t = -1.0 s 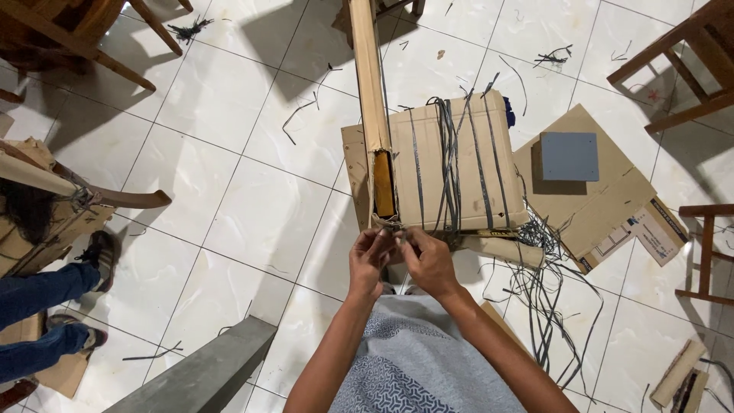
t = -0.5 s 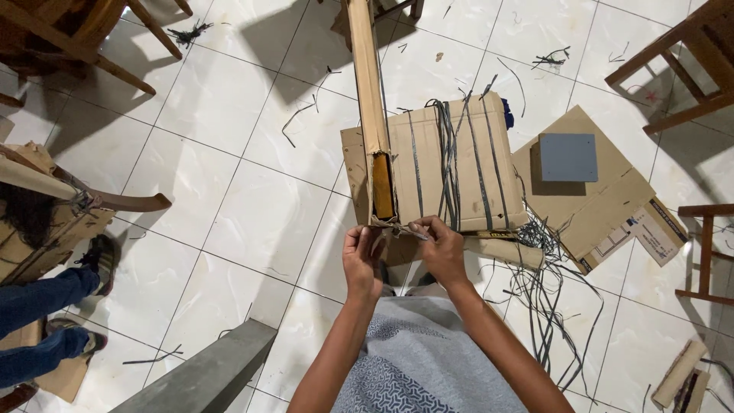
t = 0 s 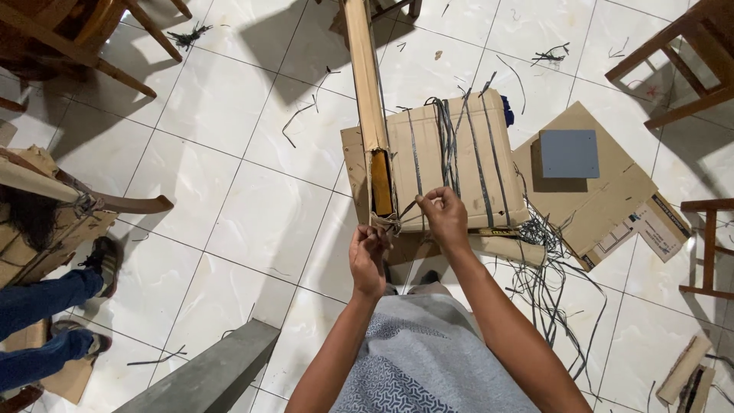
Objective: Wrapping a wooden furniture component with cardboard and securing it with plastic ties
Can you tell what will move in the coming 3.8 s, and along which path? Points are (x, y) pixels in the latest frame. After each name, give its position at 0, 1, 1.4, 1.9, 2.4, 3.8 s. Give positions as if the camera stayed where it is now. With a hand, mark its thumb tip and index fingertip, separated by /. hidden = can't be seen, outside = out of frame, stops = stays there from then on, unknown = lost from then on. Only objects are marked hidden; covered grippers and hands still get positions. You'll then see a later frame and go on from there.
left hand: (375, 235)/(372, 239) (383, 247)/(366, 221) (386, 255)/(375, 231) (377, 305)/(374, 294) (382, 331)/(379, 325) (398, 237)/(384, 219)
right hand: (419, 200)/(425, 202) (440, 256)/(437, 258) (444, 289)/(440, 290) (484, 331)/(482, 333) (497, 353)/(495, 357) (393, 227)/(399, 209)

